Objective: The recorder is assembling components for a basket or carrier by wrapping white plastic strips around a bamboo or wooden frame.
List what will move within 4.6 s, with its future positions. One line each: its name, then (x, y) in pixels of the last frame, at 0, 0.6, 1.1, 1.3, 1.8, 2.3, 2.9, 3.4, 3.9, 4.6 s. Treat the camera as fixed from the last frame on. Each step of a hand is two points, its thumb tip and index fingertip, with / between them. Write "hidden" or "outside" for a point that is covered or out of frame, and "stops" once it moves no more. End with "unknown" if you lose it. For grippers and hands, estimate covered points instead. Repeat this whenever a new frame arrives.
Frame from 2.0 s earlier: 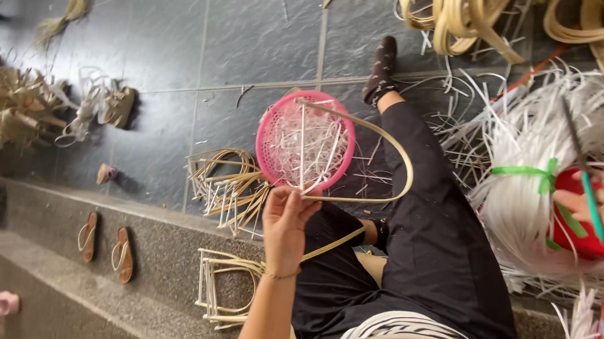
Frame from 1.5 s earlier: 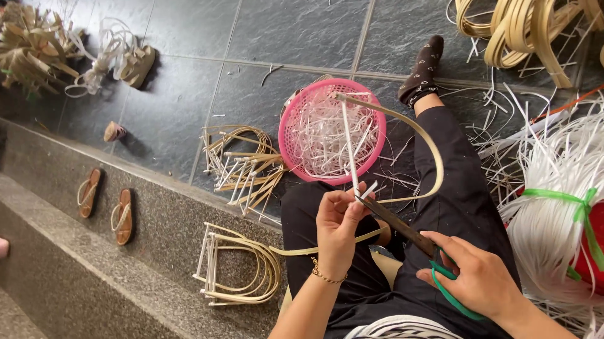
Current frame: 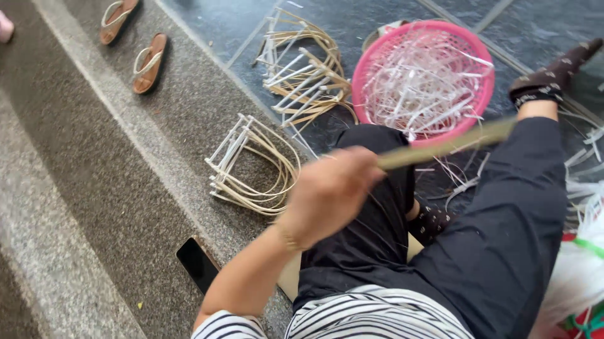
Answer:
long flexible bamboo strip: (429, 151) (302, 275) (328, 278) (328, 278) (328, 278) (328, 278) (301, 234) (305, 234) (317, 232) (363, 278)
short bamboo stick with bent ends: hidden hidden hidden hidden outside outside (454, 261) (517, 232) (548, 226) (464, 282)
left hand: (377, 176)/(371, 167) (310, 145)/(306, 125) (397, 204)/(402, 187) (381, 192)/(385, 175) (390, 198)/(393, 179) (429, 220)/(429, 204) (455, 254)/(459, 239) (463, 290)/(461, 258) (466, 259)/(453, 250) (374, 195)/(385, 184)
right hand: (525, 175)/(531, 150) (392, 310)/(382, 294) outside outside outside unknown

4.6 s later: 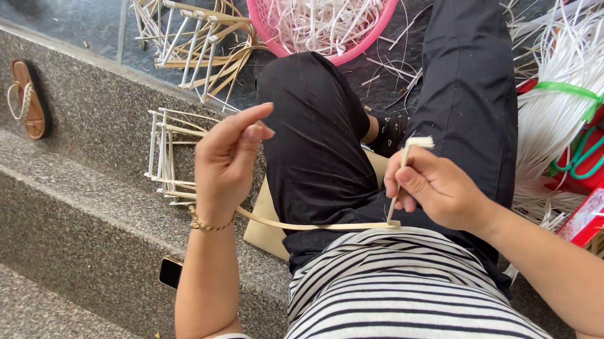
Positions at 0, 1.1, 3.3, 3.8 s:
long flexible bamboo strip: (283, 225) (264, 188) hidden hidden
short bamboo stick with bent ends: (400, 179) (396, 198) hidden hidden
left hand: (260, 128)/(266, 109) (395, 159)/(400, 150) unknown
right hand: (404, 171)/(394, 183) (384, 182)/(383, 190) unknown

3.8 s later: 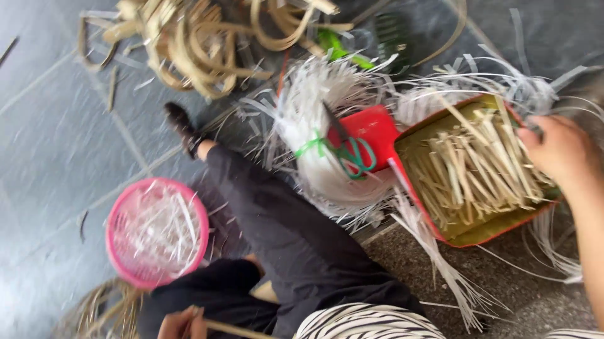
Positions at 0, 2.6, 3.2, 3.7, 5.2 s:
single white plastic strip: hidden hidden (191, 184) (160, 272) (174, 237)

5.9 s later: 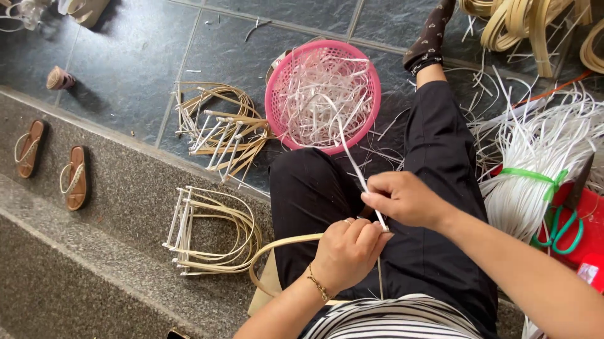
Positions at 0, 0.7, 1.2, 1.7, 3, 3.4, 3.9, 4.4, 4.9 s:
long flexible bamboo strip: (253, 273) (276, 298) (252, 272) (252, 275) (272, 293) (248, 270) (256, 260) (262, 251) (259, 258)
short bamboo stick with bent ends: (380, 273) (372, 256) (379, 265) (382, 262) (364, 253) (368, 255) (373, 268) (370, 254) (366, 255)
single white plastic strip: (349, 155) (380, 196) (392, 234) (366, 177) (472, 198) (455, 154) (371, 184) (364, 184) (377, 185)
left hand: (389, 236)/(379, 230) (362, 220)/(368, 213) (372, 242)/(372, 234) (373, 236)/(379, 229) (356, 213)/(346, 212) (367, 218)/(351, 214) (358, 224)/(358, 218) (358, 229)/(356, 220) (353, 229)/(353, 217)
right hand: (368, 196)/(383, 201) (373, 247)/(373, 234) (380, 217)/(388, 228) (379, 226)/(389, 228) (513, 209)/(519, 204) (391, 209)/(391, 227) (365, 249)/(371, 244) (383, 198)/(378, 200) (398, 168)/(389, 178)

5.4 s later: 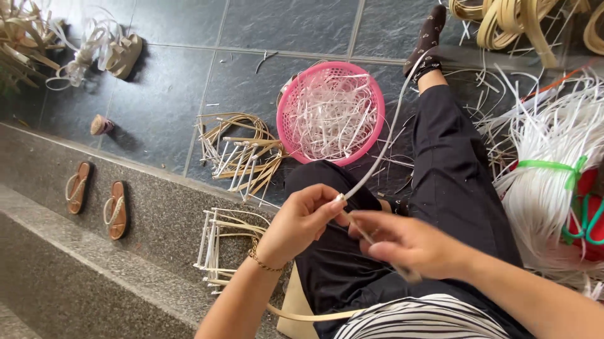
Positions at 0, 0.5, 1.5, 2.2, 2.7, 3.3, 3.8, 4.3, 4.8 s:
long flexible bamboo strip: (274, 309) (281, 315) (289, 283) (300, 284) (294, 271) (292, 274) (293, 275) (288, 274) (286, 276)
short bamboo stick with bent ends: (377, 247) (406, 225) (304, 163) (418, 234) (423, 241) (423, 237) (423, 235) (423, 226) (418, 221)
single white plastic strip: (389, 137) (392, 138) (417, 181) (459, 210) (441, 227) (443, 219) (463, 218) (440, 215) (373, 234)
left hand: (340, 202)/(344, 207) (345, 215)/(351, 216) (281, 167)/(276, 175) (362, 225)/(354, 219) (359, 226)/(356, 219) (365, 236)/(352, 230) (369, 237)/(363, 233) (371, 228)/(364, 228) (361, 207)/(358, 208)
right hand: (376, 247)/(356, 219) (376, 218)/(360, 221) unknown

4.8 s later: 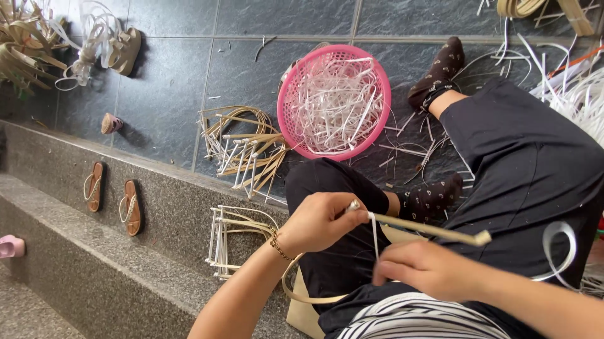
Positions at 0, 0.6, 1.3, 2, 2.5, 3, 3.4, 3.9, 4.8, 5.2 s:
long flexible bamboo strip: (286, 287) (274, 289) (302, 299) (282, 303) (283, 305) (284, 307) stops
short bamboo stick with bent ends: (423, 227) (402, 213) (413, 283) (413, 238) (411, 231) (422, 241) (416, 240) (412, 241) (408, 237) (402, 233)
single white plastic strip: (376, 240) (357, 231) (435, 246) (374, 254) stops
left hand: (361, 214)/(360, 213) (343, 211)/(354, 206) (363, 269)/(354, 262) (364, 240)/(354, 237) (354, 226)/(348, 224) (366, 238)/(357, 235) (367, 238)/(356, 238) (357, 234)/(349, 236) (357, 235)/(348, 240) (358, 229)/(348, 236)
right hand: (384, 260)/(384, 272) (380, 268)/(374, 261) (375, 232)/(387, 246) (390, 278)/(382, 283) (390, 278)/(377, 280) (390, 276)/(380, 276) (393, 283)/(382, 282) (384, 273)/(375, 278) (383, 262)/(374, 264) (390, 274)/(380, 273)

